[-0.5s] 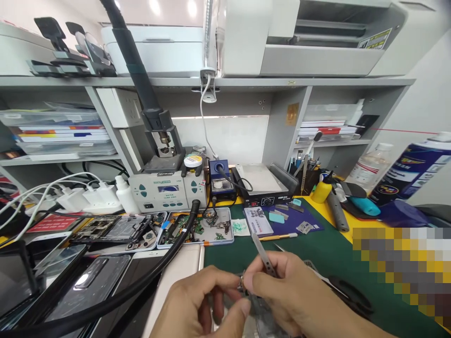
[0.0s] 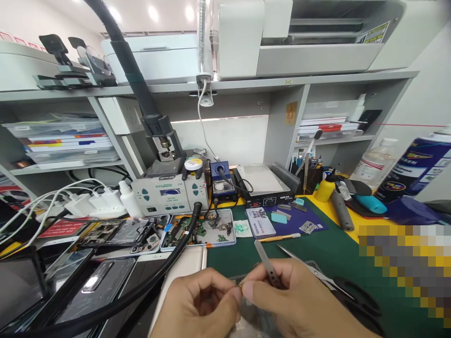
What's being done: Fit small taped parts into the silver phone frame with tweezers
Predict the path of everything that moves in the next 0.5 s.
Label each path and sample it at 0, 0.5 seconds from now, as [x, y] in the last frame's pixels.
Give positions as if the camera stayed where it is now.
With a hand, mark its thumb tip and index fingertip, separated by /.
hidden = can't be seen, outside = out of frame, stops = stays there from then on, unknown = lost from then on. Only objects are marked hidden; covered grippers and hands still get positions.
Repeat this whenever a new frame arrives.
small taped phone part: [240, 286] [237, 298]
right hand: [241, 286]/[246, 299] [237, 297]/[243, 299]

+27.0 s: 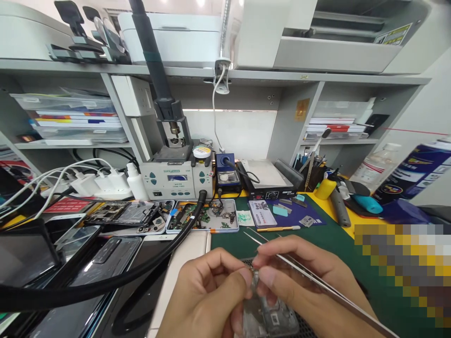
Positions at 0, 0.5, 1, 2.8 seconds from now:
metal tweezers: [310, 277] hidden hidden [291, 280]
left hand: [257, 265]/[251, 290] [248, 286]/[244, 298] [249, 280]/[246, 296] unknown

